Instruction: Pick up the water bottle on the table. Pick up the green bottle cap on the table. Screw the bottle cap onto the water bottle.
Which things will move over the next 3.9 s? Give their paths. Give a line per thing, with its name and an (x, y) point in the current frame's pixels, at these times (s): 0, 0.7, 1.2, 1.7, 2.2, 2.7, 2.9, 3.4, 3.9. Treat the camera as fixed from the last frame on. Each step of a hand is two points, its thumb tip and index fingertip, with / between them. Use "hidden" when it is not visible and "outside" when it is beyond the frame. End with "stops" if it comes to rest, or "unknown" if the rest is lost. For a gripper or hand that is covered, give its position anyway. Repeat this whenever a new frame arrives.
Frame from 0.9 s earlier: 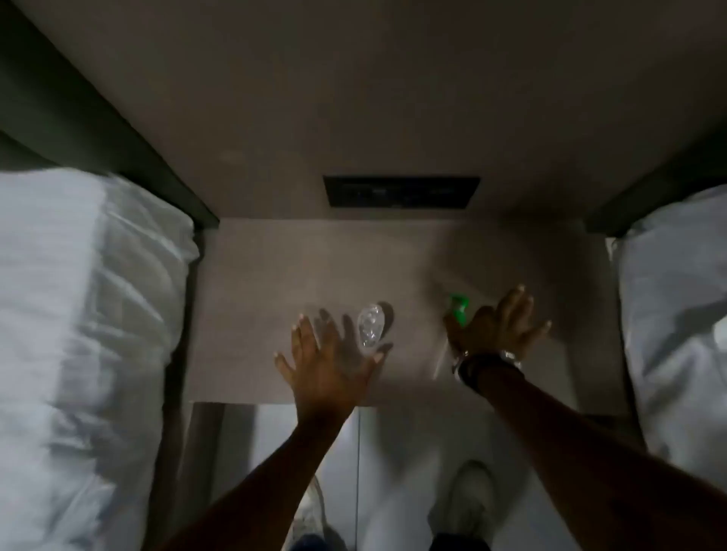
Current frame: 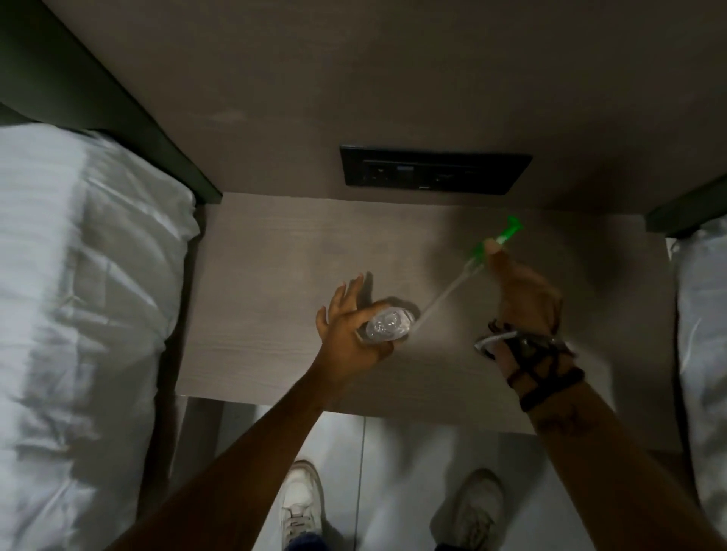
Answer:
green pump cap with tube: (495, 242) (387, 319) (394, 316) (398, 316) (400, 321) (394, 323) (392, 322) (397, 318) (400, 322)
right hand: (487, 240)/(479, 249) (386, 329)/(392, 311) (388, 333)/(397, 313) (368, 341)/(400, 294) (386, 339)/(389, 305) (370, 352)/(396, 295) (384, 338)/(390, 310) (368, 345)/(394, 289) (383, 338)/(398, 313)

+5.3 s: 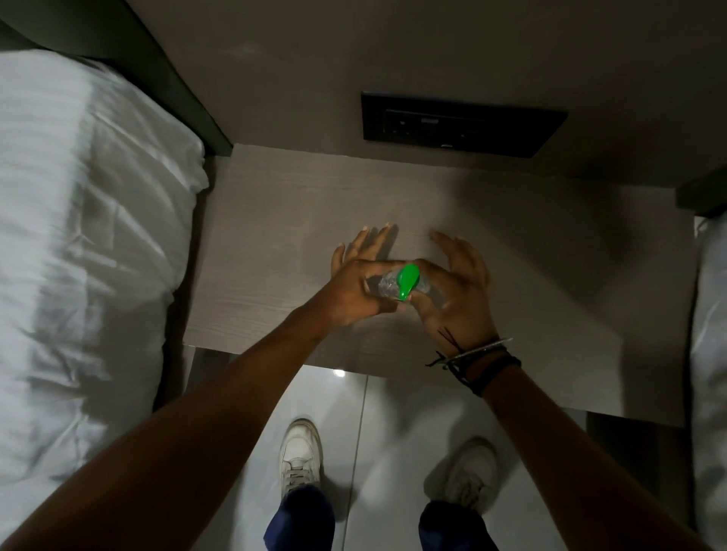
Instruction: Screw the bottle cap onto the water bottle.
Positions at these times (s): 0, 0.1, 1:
right hand: (408, 296)/(412, 269) (407, 295)/(415, 261) (405, 281)/(421, 279)

